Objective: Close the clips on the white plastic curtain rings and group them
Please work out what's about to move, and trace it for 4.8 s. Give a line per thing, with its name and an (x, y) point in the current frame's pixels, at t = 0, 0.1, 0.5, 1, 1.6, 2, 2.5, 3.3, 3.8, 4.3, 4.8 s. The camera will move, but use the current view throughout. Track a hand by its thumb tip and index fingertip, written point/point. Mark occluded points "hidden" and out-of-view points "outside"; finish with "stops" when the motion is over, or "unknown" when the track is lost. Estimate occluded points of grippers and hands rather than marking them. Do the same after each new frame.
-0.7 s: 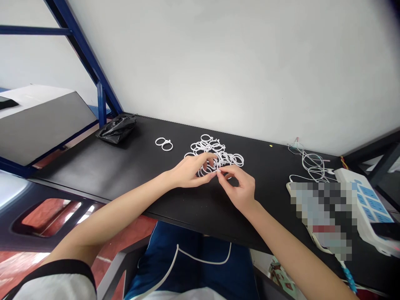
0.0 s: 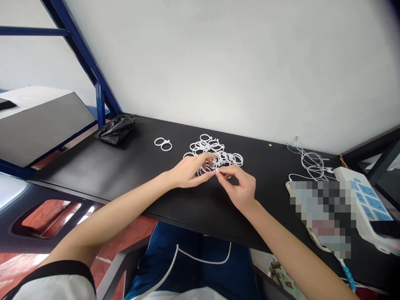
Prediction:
white plastic curtain ring: (209, 165) (209, 165) (209, 166) (208, 165) (208, 165) (208, 165) (208, 165) (208, 165) (171, 138) (162, 141) (163, 143)
left hand: (212, 174)/(216, 159) (212, 174)/(216, 159) (213, 174)/(215, 161) (212, 172)/(215, 159) (213, 172)/(214, 159) (213, 173)/(214, 160) (212, 173)/(214, 159) (215, 173)/(213, 160) (174, 142)/(170, 136) (165, 144)/(160, 140) (168, 144)/(161, 141)

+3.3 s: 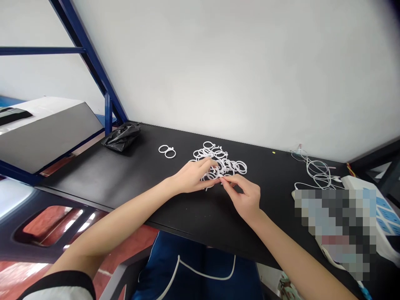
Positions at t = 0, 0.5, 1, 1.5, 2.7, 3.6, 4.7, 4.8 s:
white plastic curtain ring: (212, 173) (174, 145) (166, 149) stops
left hand: (219, 182)/(216, 168) (178, 150)/(174, 144) (169, 151)/(164, 147) (172, 152)/(164, 148) (191, 162)/(196, 163) (190, 160)/(195, 161) (191, 155)/(198, 155) (192, 156)/(199, 157)
right hand: (224, 180)/(222, 182) (224, 180)/(222, 182) (224, 181)/(220, 184) (224, 181)/(220, 184) (219, 186)/(217, 187) (205, 204)/(205, 197) (204, 206)/(205, 198) (206, 201)/(205, 194)

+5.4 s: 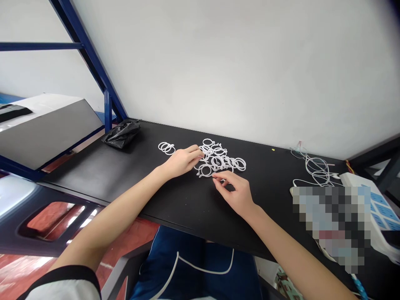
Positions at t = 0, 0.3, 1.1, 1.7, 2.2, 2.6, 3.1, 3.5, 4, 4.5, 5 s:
white plastic curtain ring: (198, 163) (201, 163) (206, 178) (207, 179) (206, 178) (208, 176) (211, 173) (210, 172) (209, 170) stops
left hand: (200, 158)/(202, 159) (206, 163)/(205, 163) (210, 172)/(209, 171) (211, 173)/(209, 172) (212, 174)/(209, 174) (212, 171)/(211, 171) (216, 183)/(213, 168) (217, 181)/(211, 170) (213, 175)/(215, 164) stops
right hand: (217, 180)/(212, 178) (219, 176)/(217, 171) (216, 180)/(213, 176) (216, 181)/(213, 176) (216, 179)/(214, 179) (219, 178)/(215, 178) (221, 177)/(217, 177) (221, 176)/(217, 175) (220, 177)/(216, 177) (219, 177)/(216, 177) (220, 176)/(218, 174)

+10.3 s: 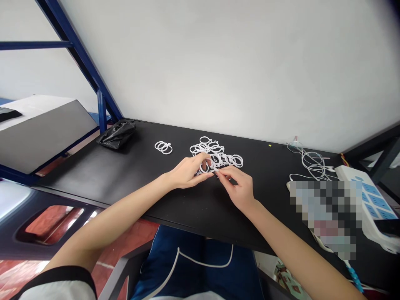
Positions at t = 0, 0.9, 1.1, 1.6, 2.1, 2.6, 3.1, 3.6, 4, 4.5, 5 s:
white plastic curtain ring: (206, 166) (204, 162) (192, 148) (159, 138) (160, 143) stops
left hand: (212, 174)/(211, 164) (209, 169)/(210, 155) (198, 154)/(194, 143) (165, 143)/(162, 135) (166, 145)/(159, 144) (165, 150)/(162, 142) (168, 149)/(164, 141) (168, 146)/(164, 139) (189, 150)/(194, 144) (196, 158)/(202, 156) (198, 155)/(202, 156)

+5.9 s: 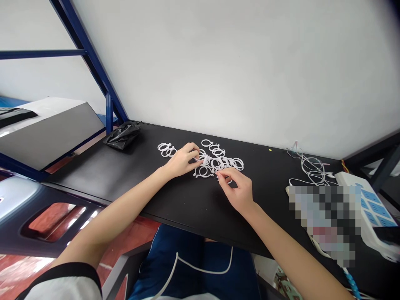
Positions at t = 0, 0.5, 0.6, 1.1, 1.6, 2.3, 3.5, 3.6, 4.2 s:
white plastic curtain ring: (199, 155) (198, 157) (199, 157) (199, 157) (199, 157) (199, 160) (210, 167) stops
left hand: (202, 161)/(196, 161) (201, 158)/(204, 153) (200, 157)/(206, 153) (201, 158)/(206, 150) (201, 160)/(208, 147) (204, 165)/(207, 156) (215, 179)/(220, 161) (212, 177)/(218, 157) (213, 178)/(214, 163)

